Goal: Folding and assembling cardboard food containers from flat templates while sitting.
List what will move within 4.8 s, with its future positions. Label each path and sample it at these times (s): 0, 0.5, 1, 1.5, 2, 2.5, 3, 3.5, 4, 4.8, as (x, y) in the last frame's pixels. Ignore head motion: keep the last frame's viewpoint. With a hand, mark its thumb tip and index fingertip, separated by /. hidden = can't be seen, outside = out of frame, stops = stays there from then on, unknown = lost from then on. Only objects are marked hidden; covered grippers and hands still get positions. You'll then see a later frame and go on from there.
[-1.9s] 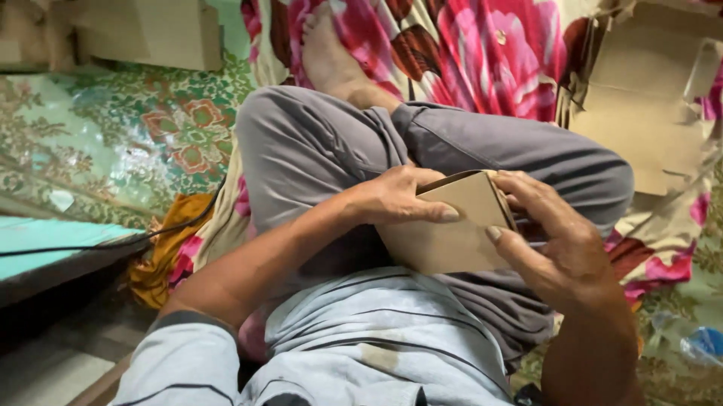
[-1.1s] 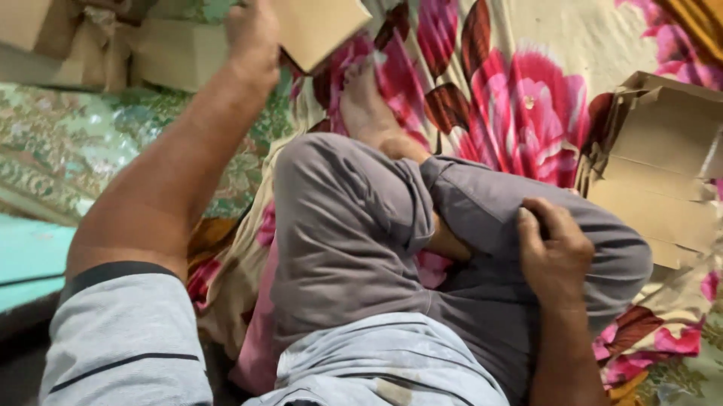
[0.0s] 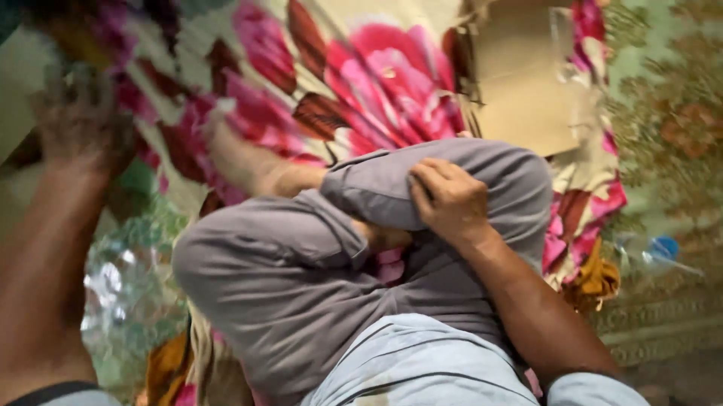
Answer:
brown cardboard box template: (522, 73) (522, 73) (522, 73) (543, 79) (608, 68) (549, 131) (414, 237) (389, 250) (402, 206) (383, 138)
left hand: (128, 121)/(105, 76) (128, 130)/(113, 119) (351, 215)/(342, 211) (344, 200)/(342, 197) (346, 199)/(342, 194) (327, 181)/(344, 185) (350, 201)/(341, 168) (347, 196)/(352, 181) (301, 159)/(317, 155) (301, 156)/(341, 169)
right hand: (413, 177)/(412, 170) (425, 177)/(424, 173) (495, 73)/(494, 67) (494, 33)/(485, 35) (667, 44)/(674, 34) (678, 260)/(657, 239) (410, 359)/(414, 357) (447, 203)/(464, 162) (495, 177)/(488, 173) (433, 178)/(428, 185)

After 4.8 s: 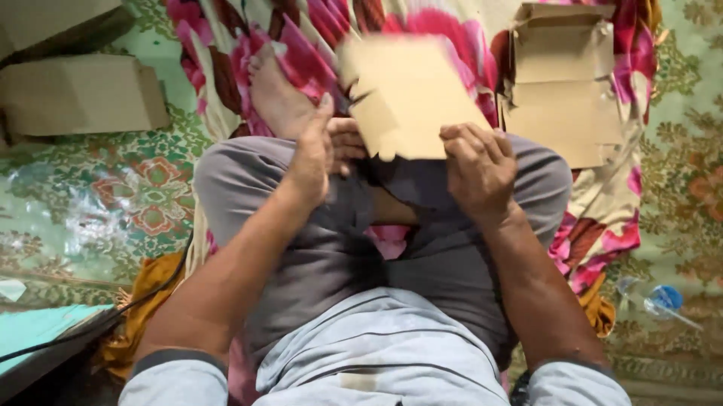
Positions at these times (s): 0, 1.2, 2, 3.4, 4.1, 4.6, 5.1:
brown cardboard box template: (409, 99) (346, 89) (375, 96) (352, 99) stops
left hand: (327, 100)/(362, 127) (391, 132)/(392, 135) (373, 122)/(385, 136) (378, 121)/(387, 139) (389, 130)/(390, 156) (396, 132)/(393, 159) (397, 134)/(394, 159)
right hand: (449, 138)/(443, 145) (446, 144)/(435, 154) (470, 146)/(456, 159) (428, 153)/(421, 140) (414, 154)/(424, 149) (428, 141)/(436, 144) (424, 136)/(433, 139)

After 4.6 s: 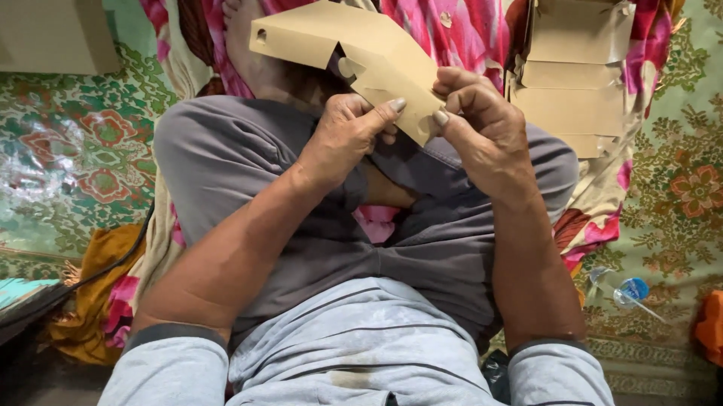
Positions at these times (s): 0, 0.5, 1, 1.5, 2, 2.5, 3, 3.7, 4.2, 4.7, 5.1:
brown cardboard box template: (359, 51) (354, 52) (360, 55) (367, 59) (365, 67) (362, 66) (357, 66) (373, 74) (421, 100) (432, 134) (481, 94)
left hand: (403, 101)/(395, 133) (404, 104)/(396, 133) (406, 108)/(402, 127) (402, 103)/(400, 127) (409, 110)/(414, 118) (421, 129)/(426, 120) (408, 113)/(409, 111) (411, 129)/(404, 109) (381, 173)/(394, 118) (362, 210)/(394, 173) (382, 95)/(395, 95)
right hand: (438, 116)/(448, 120) (435, 110)/(444, 114) (436, 111)/(441, 105) (426, 119)/(436, 122) (418, 119)/(432, 122) (427, 111)/(426, 106) (437, 116)/(433, 107) (448, 113)/(448, 101) (549, 70)/(529, 65) (550, 91)/(513, 60) (593, 91)/(600, 51)

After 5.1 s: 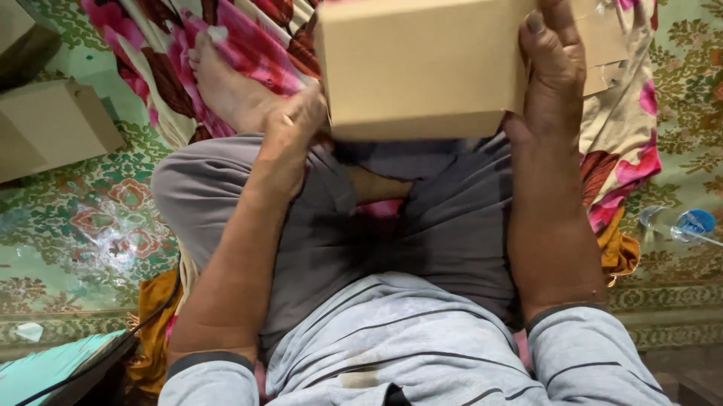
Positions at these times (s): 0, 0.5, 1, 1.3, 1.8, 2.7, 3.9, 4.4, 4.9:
brown cardboard box template: (420, 68) (400, 71) (366, 65) (322, 60) (324, 72) (314, 86) (312, 88) (304, 92) (295, 90)
left hand: (320, 100)/(343, 95) (417, 164)/(369, 87) (351, 136)/(318, 78) (338, 113)/(300, 75) (346, 135)/(343, 115) (322, 115)/(319, 117) (334, 105)/(330, 117) (336, 105)/(335, 122) (332, 103)/(335, 121)
right hand: (533, 28)/outside (450, 49)/outside (410, 46)/outside (352, 73)/(365, 23) (340, 132)/(331, 105) (405, 80)/(389, 48) (381, 102)/(378, 93) (388, 92)/(382, 80) (371, 97)/(364, 79)

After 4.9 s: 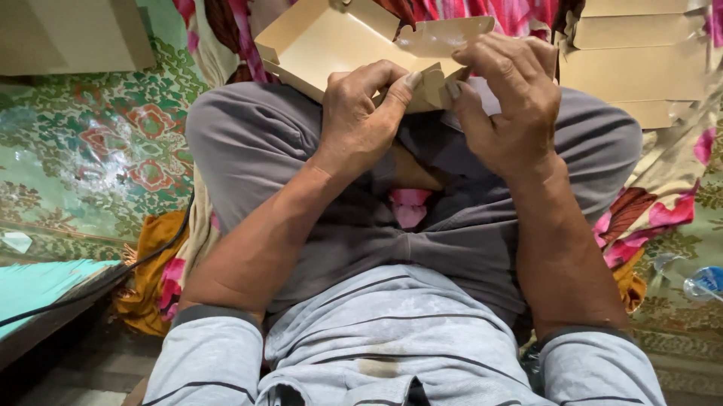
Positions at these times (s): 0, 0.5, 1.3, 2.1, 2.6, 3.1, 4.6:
brown cardboard box template: (378, 51) (374, 45) (372, 43) (378, 43) (384, 50) (382, 55) (399, 69)
left hand: (415, 75)/(410, 95) (407, 65)/(404, 89) (404, 59)/(411, 73) (405, 58)/(410, 49) (428, 80)/(428, 73) (430, 92)/(427, 93) (415, 91)/(398, 108)
right hand: (459, 79)/(459, 57) (423, 87)/(437, 58) (434, 64)/(430, 64) (424, 71)/(426, 66) (457, 83)/(474, 50) (465, 106)/(467, 106) (459, 113)/(470, 124)

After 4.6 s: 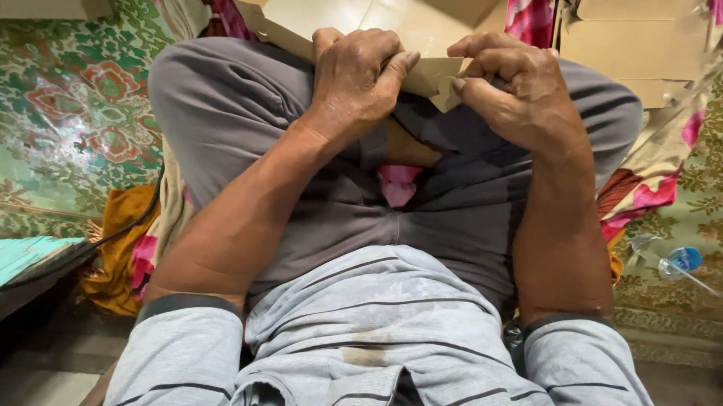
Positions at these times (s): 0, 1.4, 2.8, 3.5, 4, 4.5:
brown cardboard box template: (395, 28) (426, 57) (426, 66) (428, 74) stops
left hand: (412, 54)/(392, 74) (421, 66)/(410, 76) (420, 70)/(416, 81) (420, 70)/(428, 75) (421, 75)/(432, 82) (424, 78)/(431, 89)
right hand: (460, 82)/(470, 95) (458, 76)/(472, 85) (452, 78)/(462, 82) (449, 78)/(451, 72) (448, 80)/(437, 82) unknown

